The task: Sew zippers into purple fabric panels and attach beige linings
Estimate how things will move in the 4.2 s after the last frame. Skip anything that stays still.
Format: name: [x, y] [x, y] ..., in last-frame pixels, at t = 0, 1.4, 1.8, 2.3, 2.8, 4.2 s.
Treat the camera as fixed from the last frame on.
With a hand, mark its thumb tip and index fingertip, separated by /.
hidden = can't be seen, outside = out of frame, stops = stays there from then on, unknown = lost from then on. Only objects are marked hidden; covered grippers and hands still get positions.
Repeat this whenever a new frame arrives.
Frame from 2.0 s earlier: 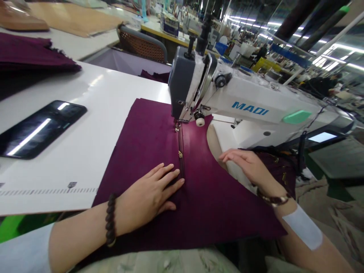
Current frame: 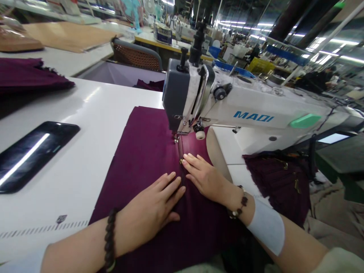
purple fabric panel with zipper: [179, 180] [178, 156] [177, 156] [177, 157] [178, 154] [171, 139]
beige lining piece: [216, 152] [211, 138] [211, 138] [211, 138] [211, 138] hidden
left hand: [181, 214]/[185, 190] [175, 172]/[181, 158] [181, 176]/[182, 160] [180, 182]/[183, 161] [180, 179]/[182, 159] [180, 159]/[181, 146]
right hand: [187, 175]/[180, 162] [184, 147]/[179, 139] [182, 149]/[180, 139] stops

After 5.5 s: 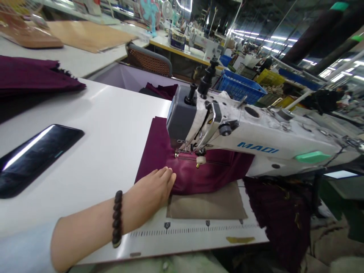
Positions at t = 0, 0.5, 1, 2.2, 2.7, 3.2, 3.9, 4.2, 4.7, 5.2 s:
purple fabric panel with zipper: [196, 163] [197, 164] [198, 168] [208, 156] [207, 162] [204, 169] [202, 170] [201, 167] stops
beige lining piece: [206, 203] [206, 203] [206, 203] [205, 195] hidden hidden hidden hidden hidden hidden
left hand: [163, 189]/[174, 177] [166, 173]/[174, 168] [169, 173]/[172, 174] [178, 162]/[180, 160] [181, 163]/[183, 165] [179, 166]/[174, 167] unknown

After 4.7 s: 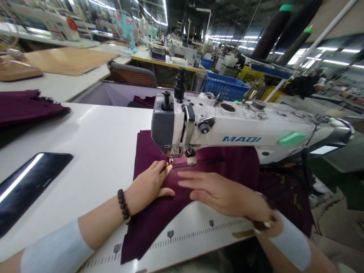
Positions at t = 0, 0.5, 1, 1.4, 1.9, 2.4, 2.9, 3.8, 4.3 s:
purple fabric panel with zipper: [195, 167] [196, 167] [197, 167] [198, 165] [199, 164] [199, 164] [199, 164] [200, 164] [191, 198]
left hand: [174, 192]/[172, 167] [174, 192]/[172, 167] [175, 190]/[173, 166] [176, 190]/[171, 165] [176, 189]/[171, 165] [175, 186]/[172, 166] [174, 186]/[170, 165] [174, 181]/[172, 162] unknown
right hand: [193, 194]/[179, 185] [230, 79]/[234, 82] [200, 183]/[195, 187] [179, 175]/[176, 163] [180, 174]/[175, 163] [179, 174]/[174, 162] [180, 173]/[174, 161] [177, 171]/[174, 159] [194, 185]/[185, 187]

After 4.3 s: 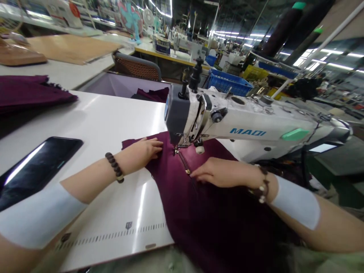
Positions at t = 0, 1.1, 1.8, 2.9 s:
purple fabric panel with zipper: [196, 186] [186, 189] [186, 190] [201, 206]
right hand: [199, 174]/[190, 176] [186, 175]/[180, 162] [190, 171]/[179, 169] [206, 266]/[191, 223]

